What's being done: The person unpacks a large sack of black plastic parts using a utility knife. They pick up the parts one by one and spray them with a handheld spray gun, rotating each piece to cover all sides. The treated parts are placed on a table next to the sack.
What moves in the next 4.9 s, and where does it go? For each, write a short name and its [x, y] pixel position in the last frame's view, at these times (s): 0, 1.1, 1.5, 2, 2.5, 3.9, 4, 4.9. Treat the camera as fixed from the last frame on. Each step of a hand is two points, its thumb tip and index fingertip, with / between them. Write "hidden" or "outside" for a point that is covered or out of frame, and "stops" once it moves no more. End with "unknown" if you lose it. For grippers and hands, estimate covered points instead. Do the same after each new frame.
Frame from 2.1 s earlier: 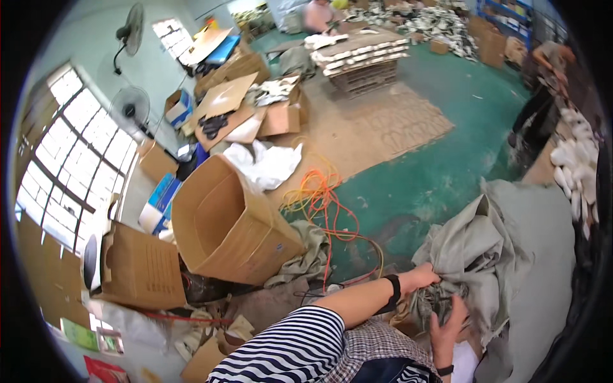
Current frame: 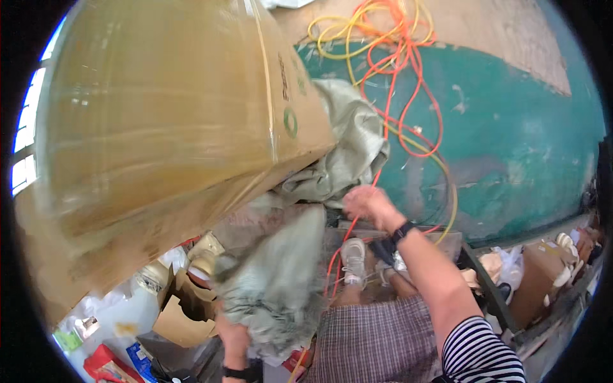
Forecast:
crumpled empty green sack: [273, 287] hidden hidden hidden hidden [33, 173] [55, 168] hidden
crumpled empty green sack: [345, 144] [429, 137] [412, 82] [344, 144] [460, 181] [190, 22] [196, 49] hidden
left hand: [249, 314]/[234, 298] outside unknown

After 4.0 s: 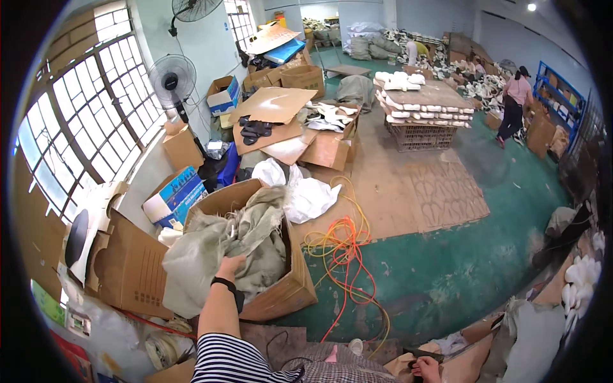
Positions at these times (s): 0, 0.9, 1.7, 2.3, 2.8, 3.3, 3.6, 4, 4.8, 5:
large green sack of black parts: [529, 343] [529, 343] [529, 343] outside outside [489, 366] [504, 369] [501, 377] stops
left hand: [242, 258]/[237, 258] [463, 302]/[460, 300] [497, 375]/[486, 378] [488, 367]/[478, 372] [514, 323]/[509, 322] [509, 311]/[508, 299] [500, 374]/[514, 359] [497, 378]/[511, 363] stops
right hand: [416, 361]/[416, 358] outside unknown

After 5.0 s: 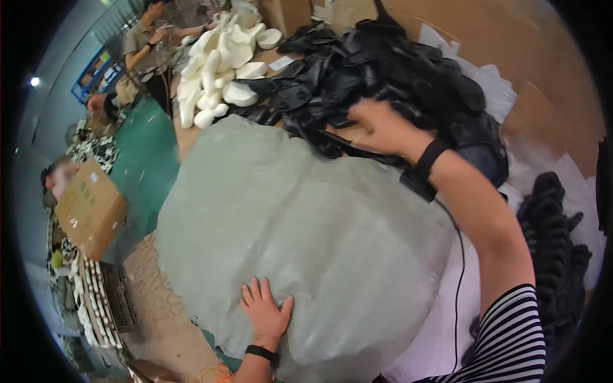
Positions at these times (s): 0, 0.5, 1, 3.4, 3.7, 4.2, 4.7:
large green sack of black parts: [297, 239] [297, 239] [297, 239] [297, 239] [302, 250] [302, 256] [295, 298]
yellow utility knife: hidden hidden hidden hidden hidden [427, 309] outside
left hand: [291, 300]/[263, 281] [298, 301]/[268, 283] [292, 299]/[265, 280] outside/[288, 380] [346, 374]/[322, 361] [343, 382]/[328, 363] outside
right hand: [355, 139]/[354, 117] [406, 139]/[407, 132] [429, 174]/[428, 165] unknown

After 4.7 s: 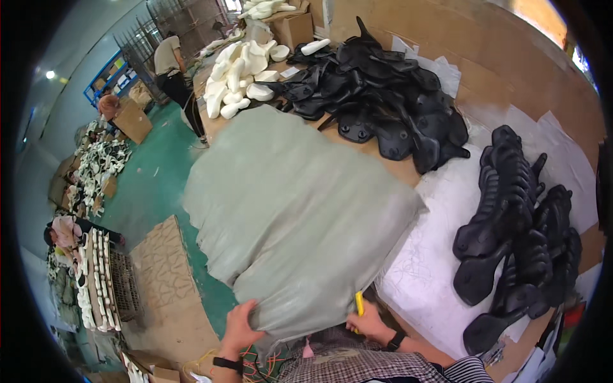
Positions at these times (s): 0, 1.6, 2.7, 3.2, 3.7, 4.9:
large green sack of black parts: [297, 225] [262, 184] [287, 180] [286, 180] [290, 181] [338, 211]
yellow utility knife: [360, 304] [336, 154] [309, 118] [322, 131] [381, 161] [401, 224]
left hand: [269, 332]/[261, 304] [247, 196]/[239, 195] [275, 149]/[273, 149] [281, 168]/[281, 166] [295, 183]/[293, 168] [344, 162]/[346, 163]
right hand: [353, 312]/[354, 304] [340, 154]/[339, 150] [313, 121]/[306, 113] [329, 136]/[320, 129] [387, 166]/[381, 159] [408, 240]/[406, 226]

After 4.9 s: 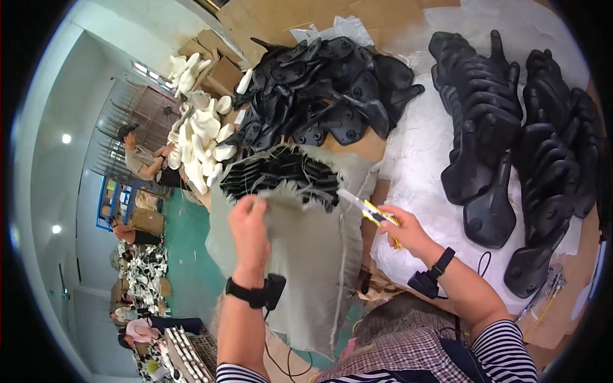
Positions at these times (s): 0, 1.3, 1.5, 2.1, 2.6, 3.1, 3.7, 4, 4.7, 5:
large green sack of black parts: [287, 239] [282, 261] [292, 255] [280, 261] [266, 268] [295, 267] [303, 251] [303, 251] [303, 251] [295, 252]
yellow utility knife: [372, 211] [331, 363] [347, 347] [321, 310] [329, 202] [379, 260] [584, 279] hidden hidden hidden
left hand: [263, 202]/[266, 201] [163, 339]/[164, 334] [194, 343]/[195, 338] [275, 331]/[282, 325] [235, 306]/[234, 299] [296, 340]/[300, 325] [283, 349]/[292, 345] [366, 310]/[363, 314] [302, 307]/[303, 306] [306, 329]/[304, 331]
right hand: [383, 224]/[378, 209] [340, 375]/[331, 363] [350, 361]/[346, 347] [327, 319]/[325, 308] [322, 229]/[330, 229] [369, 277]/[376, 269] unknown

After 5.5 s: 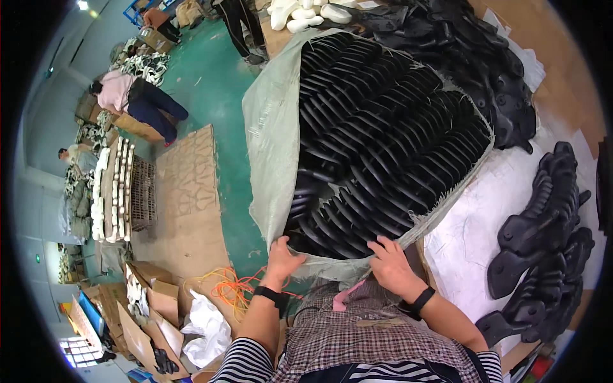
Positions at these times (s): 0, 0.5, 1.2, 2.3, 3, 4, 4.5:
large green sack of black parts: [364, 153] [377, 162] [364, 161] [367, 143] [360, 137] [342, 139] [342, 139]
nested stack of black saddle shells: [345, 225] [345, 225] [345, 225] [345, 225] [341, 224] [347, 220] [352, 209]
left hand: [302, 254]/[285, 236] [292, 240]/[290, 244] [317, 273]/[317, 262] [314, 244]/[301, 250] [312, 229]/[312, 231] [324, 233]/[318, 228] [319, 222]/[308, 206]
right hand: [373, 269]/[372, 261] [372, 265]/[365, 252] [342, 273]/[346, 268] [347, 276]/[353, 269] [373, 205]/[375, 196] [380, 202]/[393, 179] [401, 223]/[414, 185]

